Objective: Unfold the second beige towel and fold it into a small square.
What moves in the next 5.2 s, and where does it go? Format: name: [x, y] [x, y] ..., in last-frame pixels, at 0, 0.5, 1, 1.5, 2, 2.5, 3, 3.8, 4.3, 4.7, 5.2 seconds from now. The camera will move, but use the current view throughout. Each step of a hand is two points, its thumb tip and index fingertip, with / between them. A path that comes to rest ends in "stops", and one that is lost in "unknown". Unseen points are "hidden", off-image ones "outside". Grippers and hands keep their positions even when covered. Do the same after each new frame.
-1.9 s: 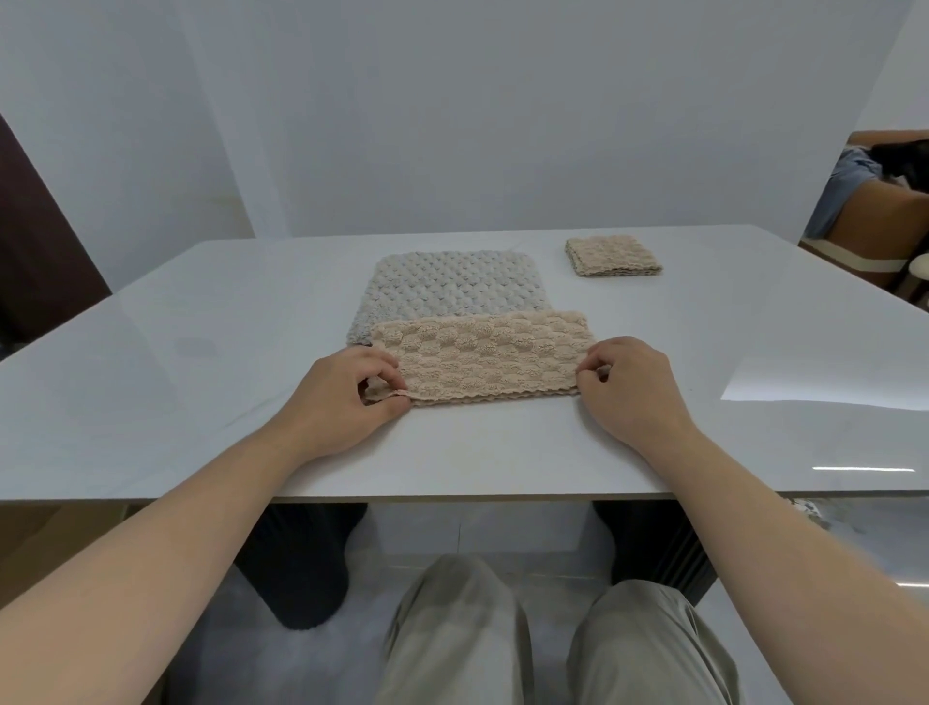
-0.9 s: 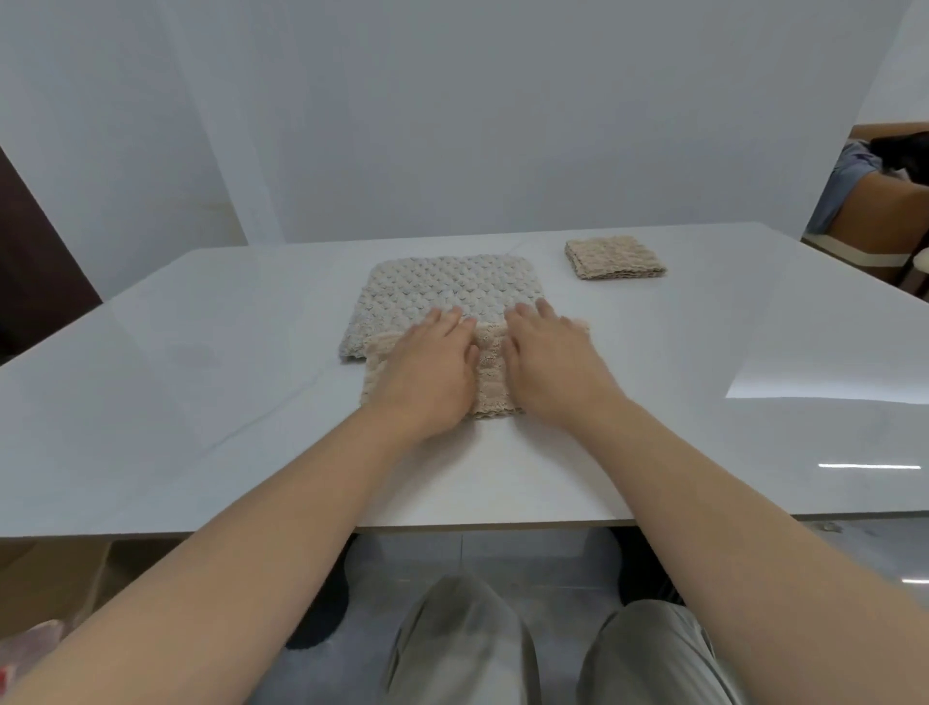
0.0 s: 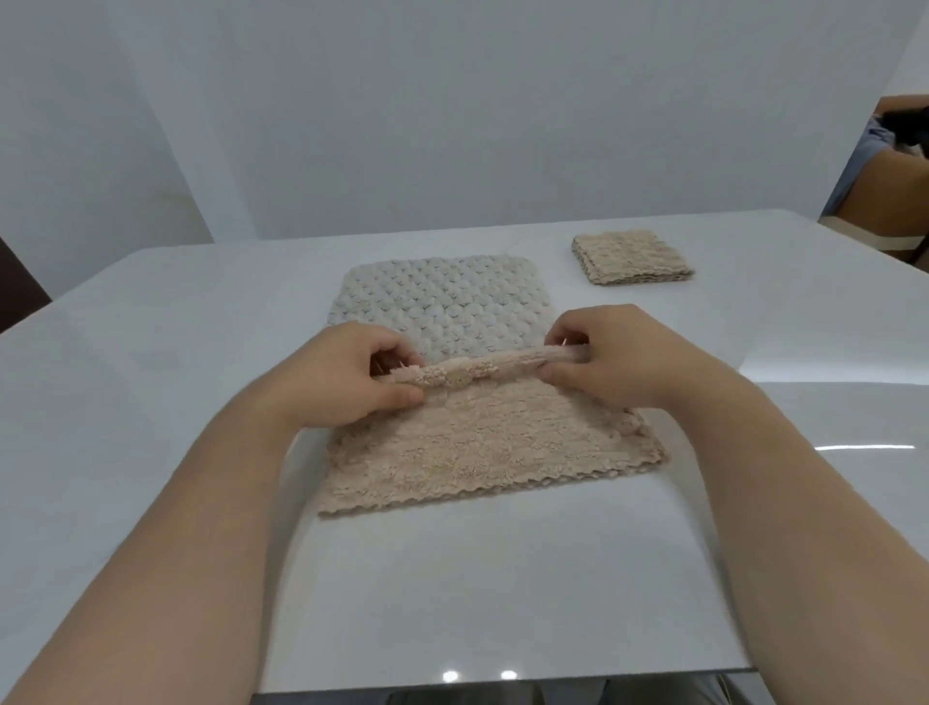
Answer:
beige textured towel: [491, 427] [483, 380] [490, 330] [481, 317] [470, 337] [466, 341] [447, 347] [445, 405] [454, 397] [459, 389] [456, 388]
left hand: [429, 398]/[420, 376] [385, 337]/[381, 320] [355, 279]/[355, 287] [382, 246]/[377, 262] [453, 265]/[453, 268] [448, 266]/[436, 264] [383, 249]/[401, 255] [421, 290]/[433, 313] [408, 281]/[425, 307] [404, 285]/[425, 309] [390, 282]/[410, 303]
right hand: [537, 369]/[549, 356] [594, 310]/[582, 315] [618, 245]/[621, 267] [572, 240]/[581, 248] [481, 307]/[487, 264] [500, 349]/[437, 289] [521, 327]/[503, 302] [500, 324]/[490, 341] [522, 299]/[523, 327] [530, 297]/[551, 268] [509, 316]/[508, 326]

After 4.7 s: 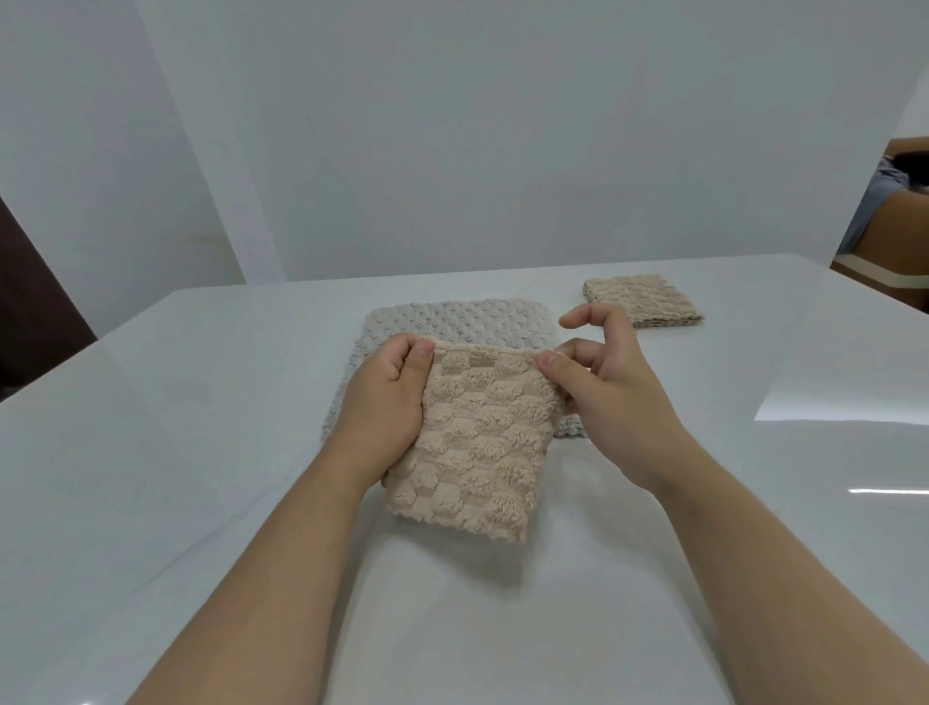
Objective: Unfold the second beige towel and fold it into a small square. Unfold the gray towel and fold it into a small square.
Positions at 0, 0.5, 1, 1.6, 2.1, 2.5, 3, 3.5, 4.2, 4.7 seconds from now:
beige textured towel: [473, 436] [471, 434] [516, 415] [707, 418] [776, 432] [755, 431] stops
gray textured towel: [453, 326] [453, 326] [453, 326] [453, 326] [453, 326] [453, 326] [453, 326] [453, 326] [463, 363] [458, 352]
left hand: [424, 336]/[443, 357] [411, 333]/[429, 351] [477, 359]/[472, 373] [642, 368]/[605, 370] [689, 390]/[663, 370] [748, 395]/[715, 359] [731, 411]/[693, 372] [666, 400]/[651, 357] [429, 443]/[428, 408] [411, 386]/[418, 386]
right hand: [540, 350]/[559, 323] [521, 366]/[520, 373] [576, 345]/[570, 374] [737, 358]/[754, 375] [790, 373]/[812, 383] [755, 391]/[741, 385] [757, 392]/[741, 368] [747, 383]/[720, 335] [497, 427]/[503, 415] [502, 421]/[505, 394]

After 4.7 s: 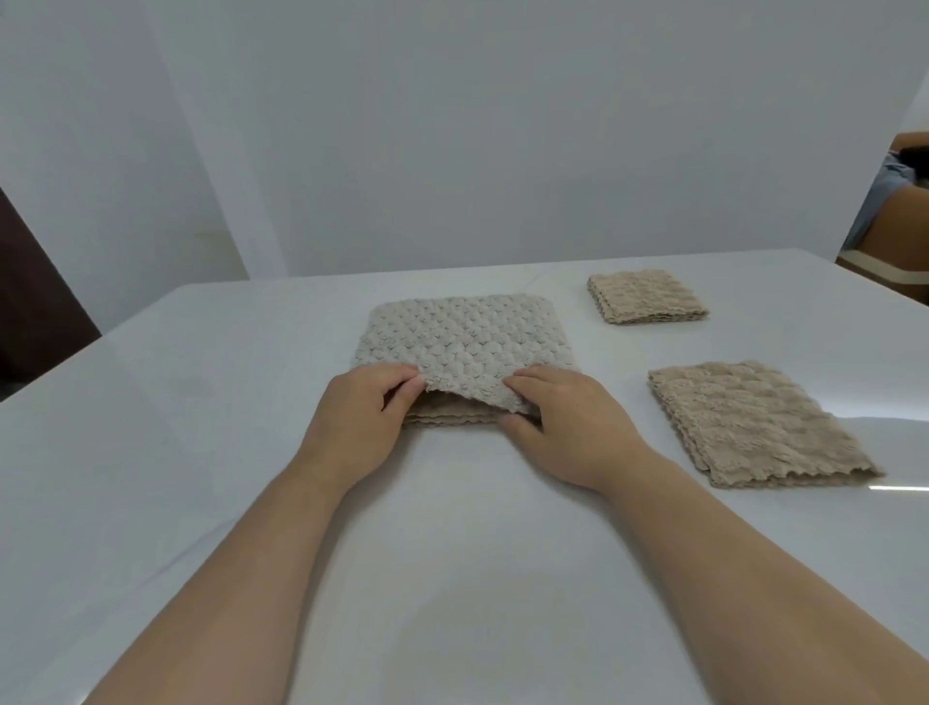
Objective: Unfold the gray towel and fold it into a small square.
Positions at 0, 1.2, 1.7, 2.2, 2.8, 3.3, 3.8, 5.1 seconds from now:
gray textured towel: [464, 346] [472, 371] [475, 443] [490, 461] [488, 450] [490, 452] [490, 478] [502, 500]
left hand: [417, 380]/[423, 380] [421, 386]/[415, 388] [397, 434]/[431, 360] [410, 378]/[410, 358] [363, 391]/[372, 352] [373, 384]/[384, 370] [334, 492]/[358, 474] [442, 463]/[452, 439]
right hand: [508, 415]/[510, 388] [542, 375]/[529, 355] [543, 364]/[531, 355] [542, 357]/[544, 357] [609, 361]/[579, 322] [594, 363]/[577, 357] [642, 466]/[618, 466] [559, 465]/[534, 428]

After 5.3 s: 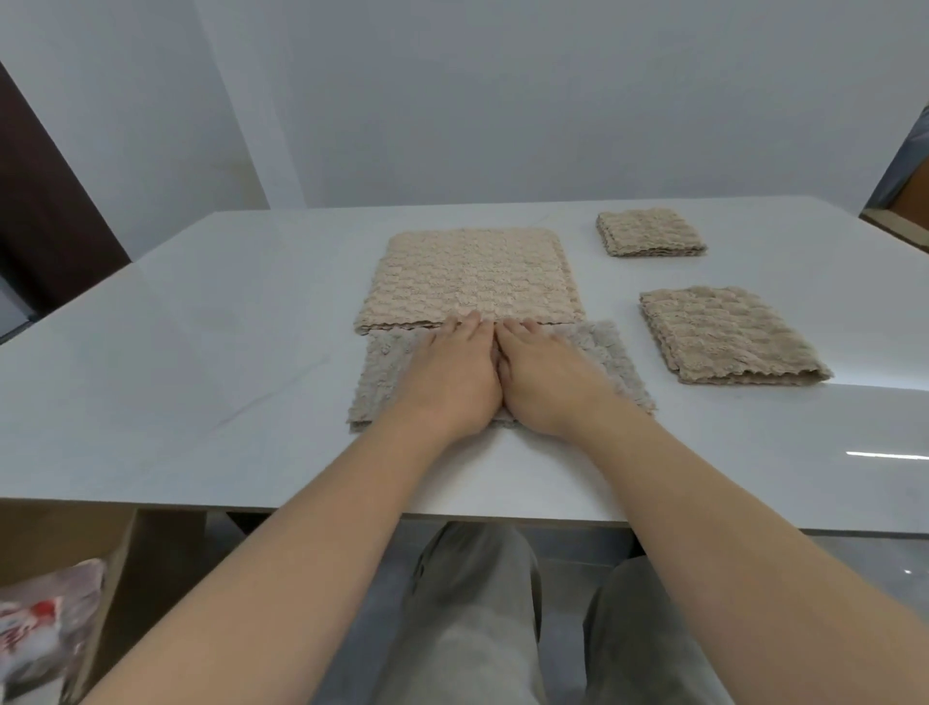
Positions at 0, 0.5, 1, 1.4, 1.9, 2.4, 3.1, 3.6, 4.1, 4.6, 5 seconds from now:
gray textured towel: [498, 363] [498, 363] [494, 377] [495, 372] [485, 327] [472, 309] [484, 317] [468, 322] [431, 319] [431, 331] [441, 313]
left hand: [492, 346]/[489, 317] [445, 355]/[402, 332] [381, 340]/[378, 344] [383, 327]/[378, 327] [394, 230]/[392, 229] [465, 220]/[454, 209] [481, 217]/[481, 218] [476, 227]/[480, 218] [425, 221]/[439, 222] [425, 230]/[444, 233] [389, 224]/[404, 226]
right hand: [499, 352]/[497, 321] [558, 347]/[585, 322] [616, 340]/[603, 351] [607, 330]/[610, 326] [585, 293]/[584, 274] [550, 286]/[495, 258] [495, 246]/[516, 257] [477, 265]/[518, 280] [440, 311]/[495, 313] [450, 300]/[544, 307] [498, 257]/[522, 301]

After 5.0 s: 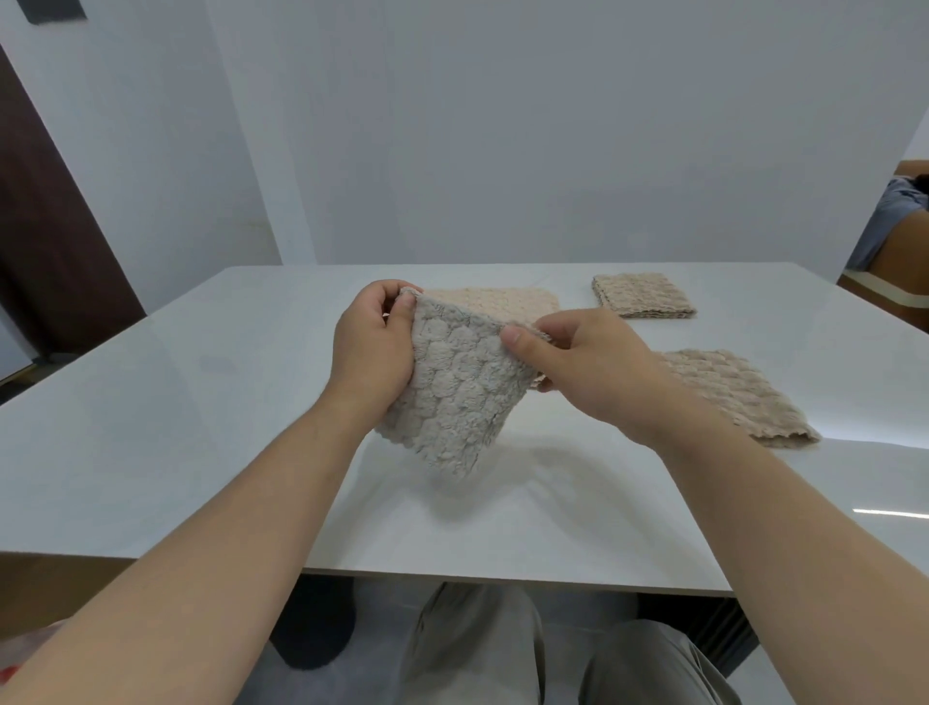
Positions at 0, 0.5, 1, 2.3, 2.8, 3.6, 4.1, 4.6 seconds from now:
gray textured towel: [457, 381] [484, 390] [497, 351] [509, 328] [481, 327] [510, 316] [666, 331] [816, 333]
left hand: [406, 292]/[419, 295] [459, 330]/[463, 347] [479, 273]/[458, 292] [454, 289]/[471, 305] unknown
right hand: [506, 327]/[527, 365] [529, 324]/[562, 298] [557, 324]/[560, 347] [555, 370]/[541, 354] [524, 359]/[529, 376] [603, 336]/[594, 327] [723, 280]/[697, 319] [868, 299]/[853, 283]

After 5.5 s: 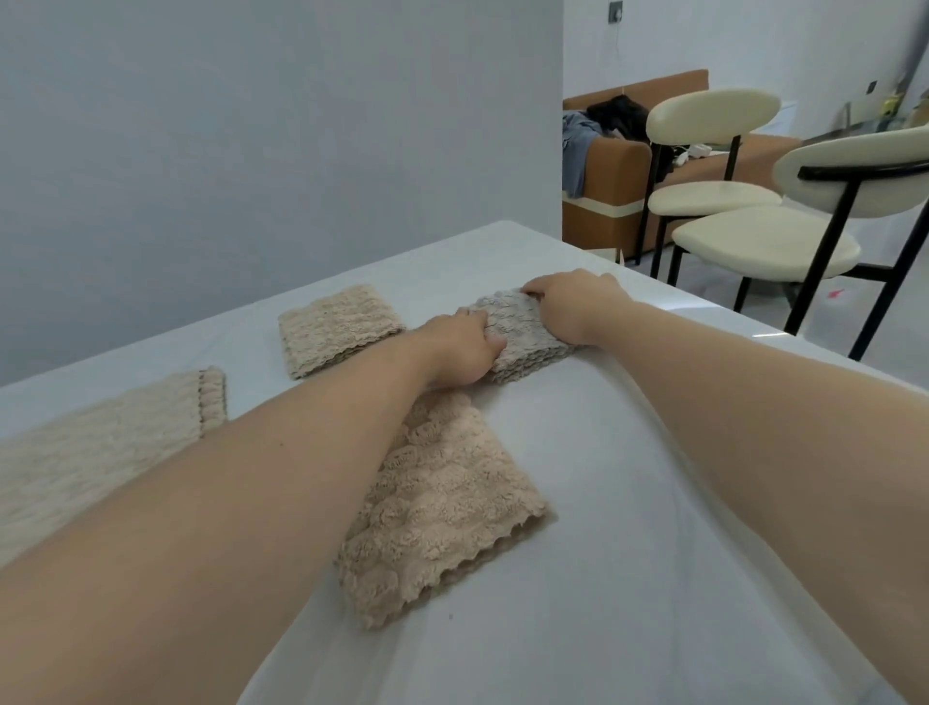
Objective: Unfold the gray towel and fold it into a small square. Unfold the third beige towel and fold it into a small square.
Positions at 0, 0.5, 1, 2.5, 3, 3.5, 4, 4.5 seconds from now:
gray textured towel: [518, 333] [536, 316] stops
beige textured towel: [94, 454] [94, 454] [94, 454] [86, 503] [109, 496] [129, 481] [112, 525] [135, 573]
left hand: [499, 335]/[478, 311] [276, 389]/[305, 357] outside outside outside outside outside outside
right hand: [552, 300]/[522, 291] [337, 333]/[309, 325] [141, 493]/[156, 492] [32, 588]/outside outside/[5, 540] [77, 444]/[123, 512] [84, 471]/[139, 512] [91, 479]/[67, 505]

